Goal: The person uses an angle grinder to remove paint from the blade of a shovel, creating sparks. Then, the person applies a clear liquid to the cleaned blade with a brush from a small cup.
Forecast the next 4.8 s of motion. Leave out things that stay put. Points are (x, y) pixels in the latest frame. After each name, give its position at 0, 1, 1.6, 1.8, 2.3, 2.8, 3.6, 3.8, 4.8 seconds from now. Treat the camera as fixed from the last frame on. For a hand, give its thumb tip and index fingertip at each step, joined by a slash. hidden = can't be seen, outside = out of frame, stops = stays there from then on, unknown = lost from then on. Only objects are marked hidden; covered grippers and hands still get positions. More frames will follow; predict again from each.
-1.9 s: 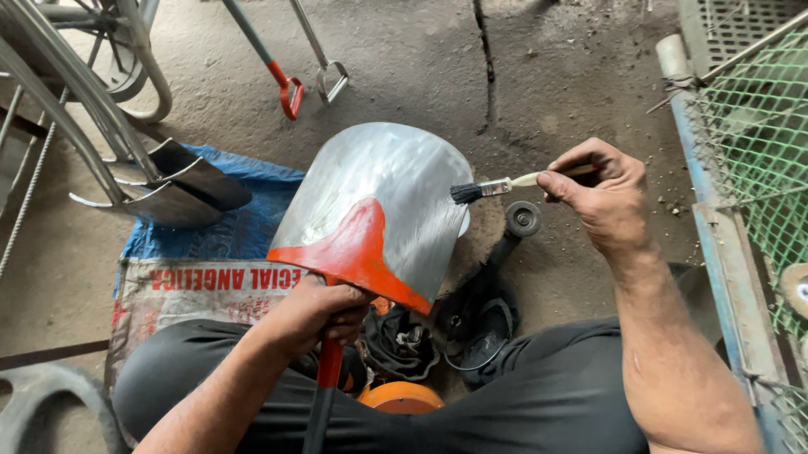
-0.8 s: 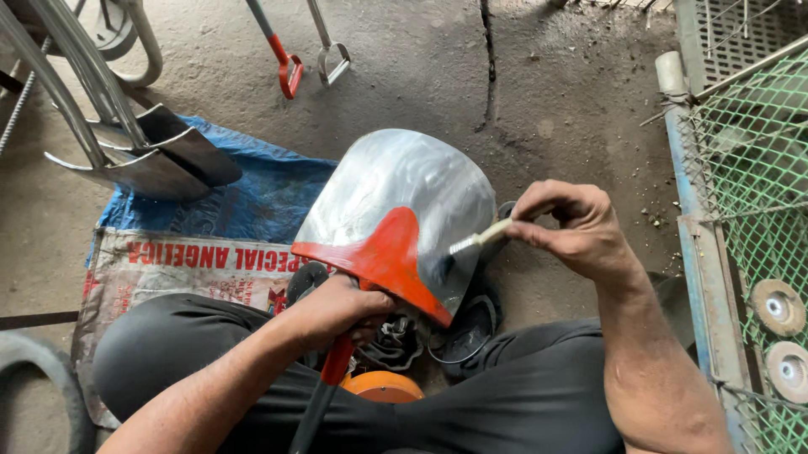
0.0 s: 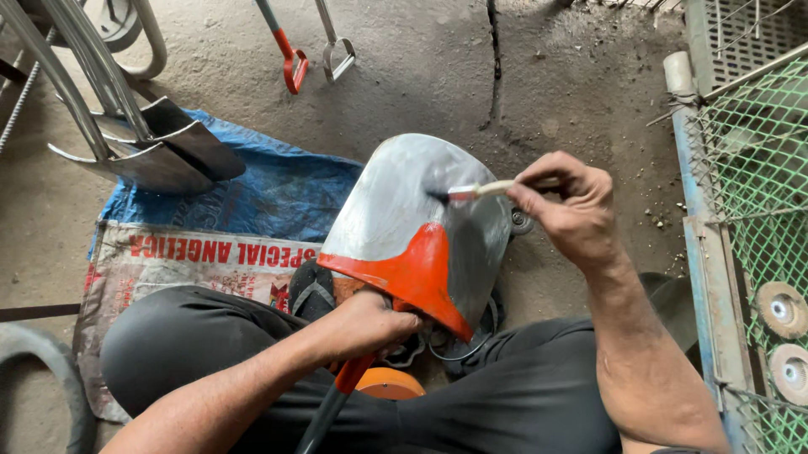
small paintbrush with cream handle: (495, 188) (463, 236) (470, 183) (457, 214) (466, 204) (474, 232) (449, 188) (451, 188) (484, 144)
left hand: (418, 322)/(421, 321) (425, 322)/(435, 310) (430, 326)/(434, 316) (430, 327)/(436, 322) (432, 327)/(442, 312) (435, 328)/(445, 309) (439, 327)/(452, 310) (440, 329)/(459, 314) (441, 335)/(449, 318)
right hand: (518, 187)/(523, 181) (491, 240)/(494, 226) (491, 188)/(496, 183) (486, 213)/(486, 207) (492, 214)/(495, 200) (510, 231)/(510, 219) (473, 193)/(471, 189) (476, 188)/(479, 185) (500, 147)/(508, 147)

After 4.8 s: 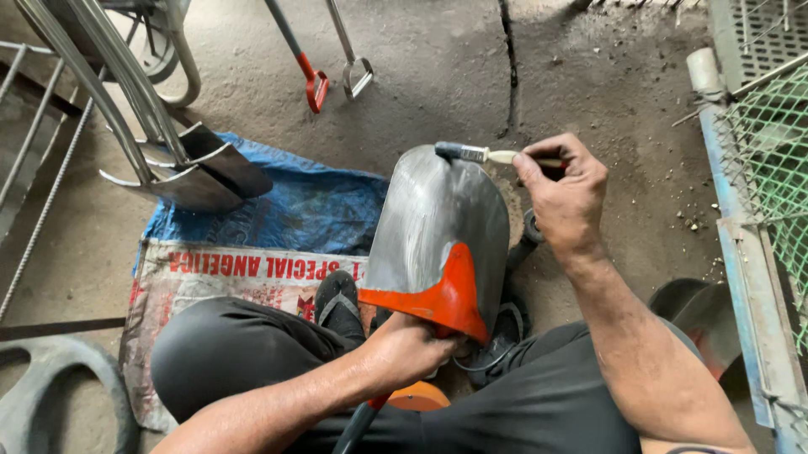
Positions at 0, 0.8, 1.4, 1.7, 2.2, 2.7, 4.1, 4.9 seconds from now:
small paintbrush with cream handle: (500, 156) (510, 184) (541, 168) (546, 162) (533, 205) (539, 195) (523, 199) (508, 178)
left hand: (463, 345)/(471, 328) (447, 338)/(454, 330) (439, 340)/(444, 340) (438, 343)/(442, 345) (429, 346)/(433, 347) (431, 345)/(433, 345) (442, 339)/(447, 339) (449, 338)/(455, 328)
right hand: (516, 158)/(524, 158) (528, 182)/(531, 179) (560, 167)/(567, 162) (566, 171)/(568, 158) (560, 204)/(556, 191) (565, 181)/(561, 178) (546, 206)/(548, 202) (516, 190)/(522, 189)

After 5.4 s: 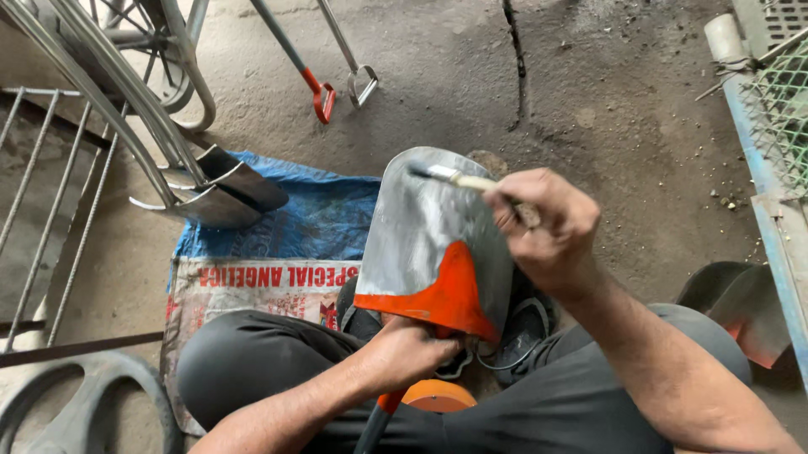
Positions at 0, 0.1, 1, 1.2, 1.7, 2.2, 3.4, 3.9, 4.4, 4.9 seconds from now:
steel shovel with orange collar: (444, 284) (446, 284) (440, 280) (443, 281) (432, 279) (424, 278) (423, 284) (411, 283) (412, 284) (412, 276)
small paintbrush with cream handle: (475, 183) (445, 204) (464, 230) (523, 176) (514, 169) (530, 216) (586, 153) (640, 186) (621, 181) (540, 304)
left hand: (461, 341)/(474, 324) (464, 342)/(475, 325) (455, 338)/(465, 320) (453, 339)/(459, 332) (450, 338)/(447, 345) (431, 343)/(434, 342) (414, 353)/(419, 352) (399, 350)/(401, 349) (402, 346)/(407, 339) (402, 338)/(408, 333)
right hand: (485, 192)/(498, 189) (469, 215)/(478, 209) (492, 241)/(492, 226) (539, 169)/(547, 168) (540, 164)/(548, 166) (558, 210)/(559, 202) (619, 144)/(622, 140) (703, 174)/(696, 171) (667, 184)/(659, 177) (581, 305)/(578, 293)

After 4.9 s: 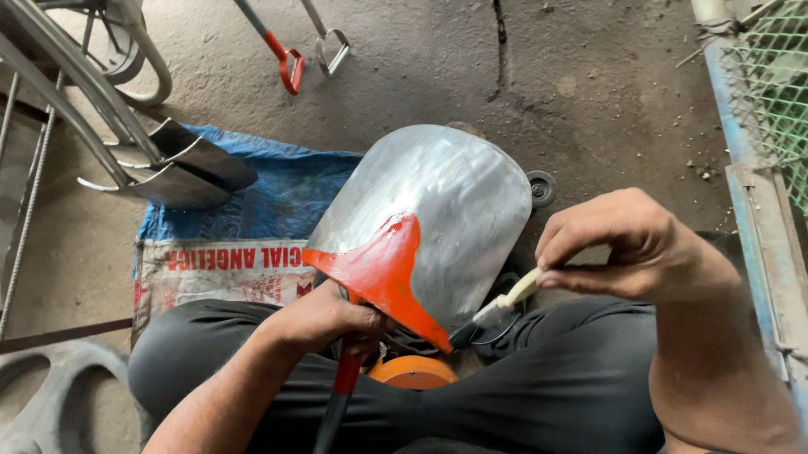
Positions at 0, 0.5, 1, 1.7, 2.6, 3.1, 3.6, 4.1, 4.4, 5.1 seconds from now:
steel shovel with orange collar: (388, 260) (391, 265) (394, 264) (399, 265) (399, 265) (402, 266) (407, 269) (418, 270) stops
small paintbrush with cream handle: (519, 289) (568, 145) (520, 207) (493, 187) (567, 139) (521, 178) (486, 163) (477, 201) (500, 189) (496, 148)
left hand: (377, 325)/(384, 319) (388, 331)/(398, 322) (390, 335)/(401, 331) (401, 333)/(408, 333) (398, 336)/(408, 331) (408, 332)/(414, 331) (421, 335)/(415, 339) (421, 336)/(408, 348) (420, 336)/(412, 345) (423, 334)/(421, 333)
right hand: (560, 289)/(557, 277) (600, 137)/(606, 133) (555, 208)/(551, 199) (525, 182)/(529, 176) (592, 133)/(606, 140) (549, 171)/(554, 166) (509, 169)/(515, 161) (503, 192)/(505, 180) (524, 192)/(530, 185) (518, 149)/(529, 146)

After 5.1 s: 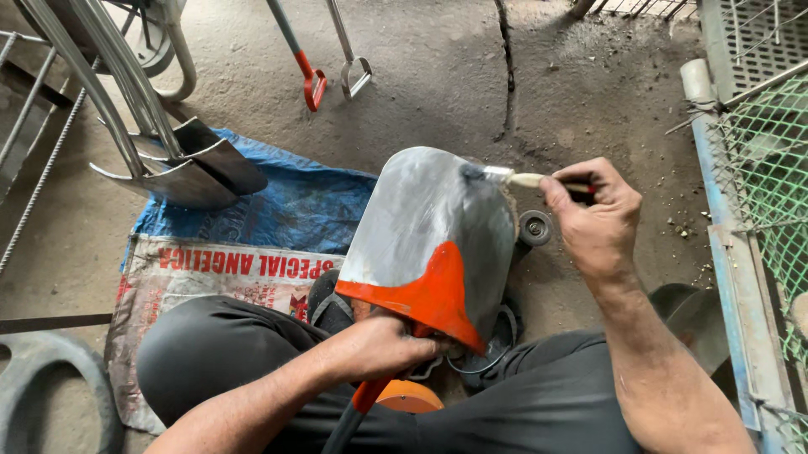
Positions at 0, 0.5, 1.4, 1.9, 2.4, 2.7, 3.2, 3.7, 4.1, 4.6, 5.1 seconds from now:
steel shovel with orange collar: (432, 284) (434, 284) (432, 286) (404, 275) (389, 272) (384, 269) (387, 272) (390, 270) (391, 269) (388, 266) (371, 249)
small paintbrush with cream handle: (525, 180) (456, 263) (501, 169) (553, 248) (545, 257) (536, 264) (599, 172) (514, 258) (571, 175) (635, 138) (670, 116)
left hand: (437, 348)/(431, 347) (447, 351)/(457, 336) (444, 348)/(445, 344) (396, 338)/(398, 333) (387, 322)/(382, 319) (379, 319)/(378, 313) (381, 323)/(373, 324) (388, 321)/(387, 314) (388, 326)/(397, 303) (370, 315)/(370, 303) (349, 282)/(367, 302)
right hand: (546, 183)/(556, 183) (493, 257)/(497, 242) (518, 173)/(525, 175) (589, 245)/(582, 233) (582, 258)/(579, 246) (569, 266)/(561, 256) (633, 167)/(636, 171) (550, 260)/(550, 244) (604, 173)/(612, 176) (676, 172)/(661, 172) (708, 170)/(676, 159)

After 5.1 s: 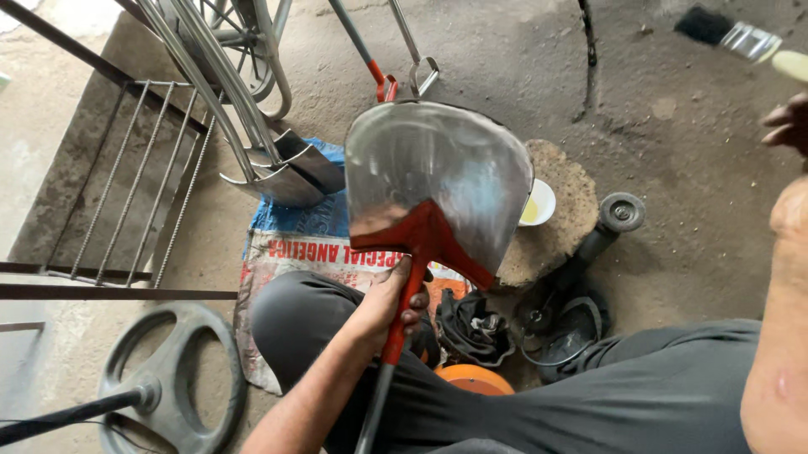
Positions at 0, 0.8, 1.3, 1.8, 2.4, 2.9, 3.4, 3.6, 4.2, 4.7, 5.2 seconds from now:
steel shovel with orange collar: (424, 227) (449, 198) (446, 194) (445, 196) (450, 199) (452, 205) (467, 217) (473, 219) (481, 229) (472, 226) (466, 214)
small paintbrush with cream handle: (775, 55) (623, 165) (575, 189) (552, 194) (552, 191) (626, 143) (599, 147) (576, 215) (629, 119) (536, 204) (480, 253)
left hand: (405, 256)/(423, 275) (439, 224)/(446, 252) (436, 220)/(444, 238) (436, 225)/(443, 242) (439, 228)/(446, 240) (443, 236)/(452, 248) (457, 245)/(454, 261) (461, 248)/(458, 262) (471, 266)/(469, 272) (447, 317)/(441, 310) (431, 336)/(419, 330)
right hand: outside/(790, 106) (650, 158)/(665, 159) (587, 188)/(591, 184) (558, 194)/(563, 185) (548, 199)/(549, 191) (645, 143)/(661, 138) (608, 165)/(624, 164) (598, 201)/(604, 197) (655, 131)/(666, 120) (569, 209)/(559, 205) (489, 283)/(482, 260)

